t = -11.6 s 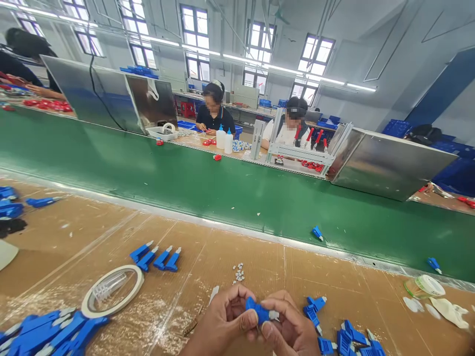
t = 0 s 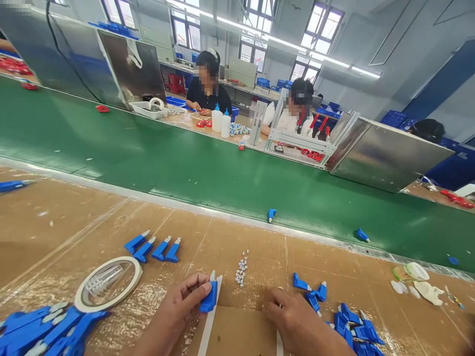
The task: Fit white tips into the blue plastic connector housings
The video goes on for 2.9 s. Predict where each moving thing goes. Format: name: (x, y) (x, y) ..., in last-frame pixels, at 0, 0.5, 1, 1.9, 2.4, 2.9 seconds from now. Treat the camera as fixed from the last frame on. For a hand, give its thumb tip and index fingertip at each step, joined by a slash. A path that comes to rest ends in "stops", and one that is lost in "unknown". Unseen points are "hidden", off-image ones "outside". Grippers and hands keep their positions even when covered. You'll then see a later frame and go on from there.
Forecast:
blue connector housing with white tip: (210, 295) (227, 294) (223, 301) (233, 318) (220, 308) (219, 288)
left hand: (216, 281)/(209, 298) (233, 280)/(224, 297) (229, 286)/(219, 304) (235, 300)/(236, 316) (225, 296)/(222, 303) (221, 275)/(218, 288)
right hand: (281, 309)/(269, 318) (260, 315)/(258, 315) (253, 325)/(251, 333) (245, 316)/(240, 323) (258, 290)/(251, 295) (261, 249)/(252, 255)

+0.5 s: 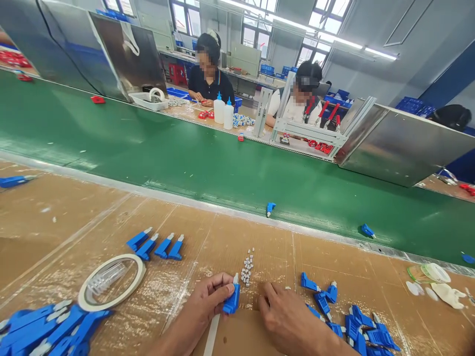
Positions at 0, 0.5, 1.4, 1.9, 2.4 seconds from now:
blue connector housing with white tip: (232, 297) (228, 304) (239, 323) (226, 312) (224, 290)
left hand: (239, 283)/(229, 299) (234, 289)/(224, 307) (241, 306)/(242, 321) (230, 300)/(227, 306) (226, 277)/(224, 288)
right hand: (268, 314)/(265, 314) (260, 332)/(259, 338) (252, 320)/(247, 326) (265, 290)/(258, 294) (267, 247)/(258, 252)

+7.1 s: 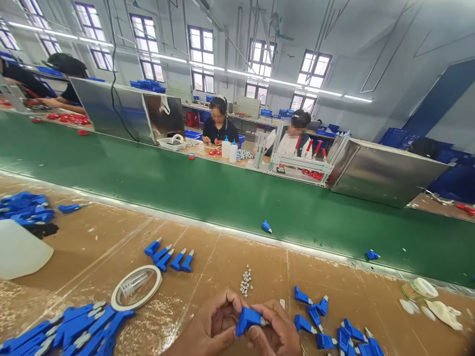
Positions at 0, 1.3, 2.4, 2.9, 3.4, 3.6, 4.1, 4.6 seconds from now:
blue connector housing with white tip: (249, 319) (234, 324) (241, 351) (242, 354) (234, 342) (231, 339) (224, 299) (222, 300)
blue connector housing with white tip: (266, 226) (266, 226) (266, 226) (266, 226) (266, 226) (266, 226) (266, 226) (219, 220)
left hand: (240, 330)/(239, 313) (240, 311)/(239, 322) (244, 332)/(242, 353) (246, 335)/(246, 352) (241, 327)/(241, 343) (237, 324)/(238, 337) (226, 290)/(229, 296) (222, 286)/(227, 292)

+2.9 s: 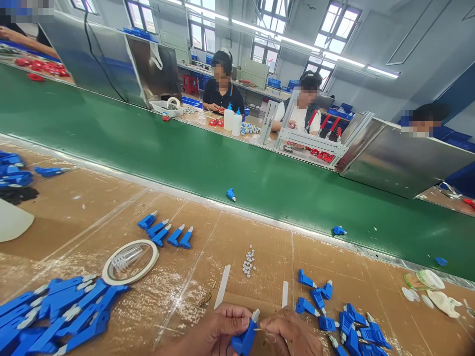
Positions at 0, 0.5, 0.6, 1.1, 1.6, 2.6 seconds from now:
blue connector housing with white tip: (246, 336) (239, 329) (236, 325) (228, 280) (226, 281) (229, 283)
left hand: (251, 318)/(250, 333) (247, 314)/(246, 329) (243, 312)/(243, 323) (230, 271)/(232, 277) (226, 268)/(231, 273) (230, 270)/(232, 275)

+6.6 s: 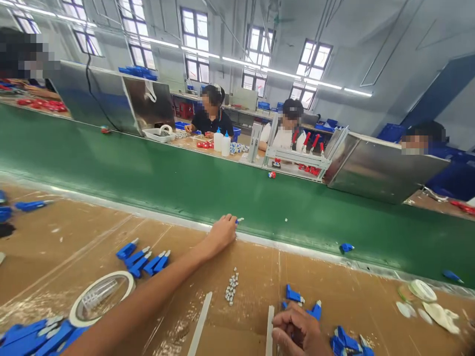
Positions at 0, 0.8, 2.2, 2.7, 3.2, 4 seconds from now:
blue connector housing with white tip: (237, 222) (201, 355) outside outside outside outside
left hand: (240, 228)/(240, 226) (210, 344)/(214, 351) outside outside outside (189, 342)/(196, 350)

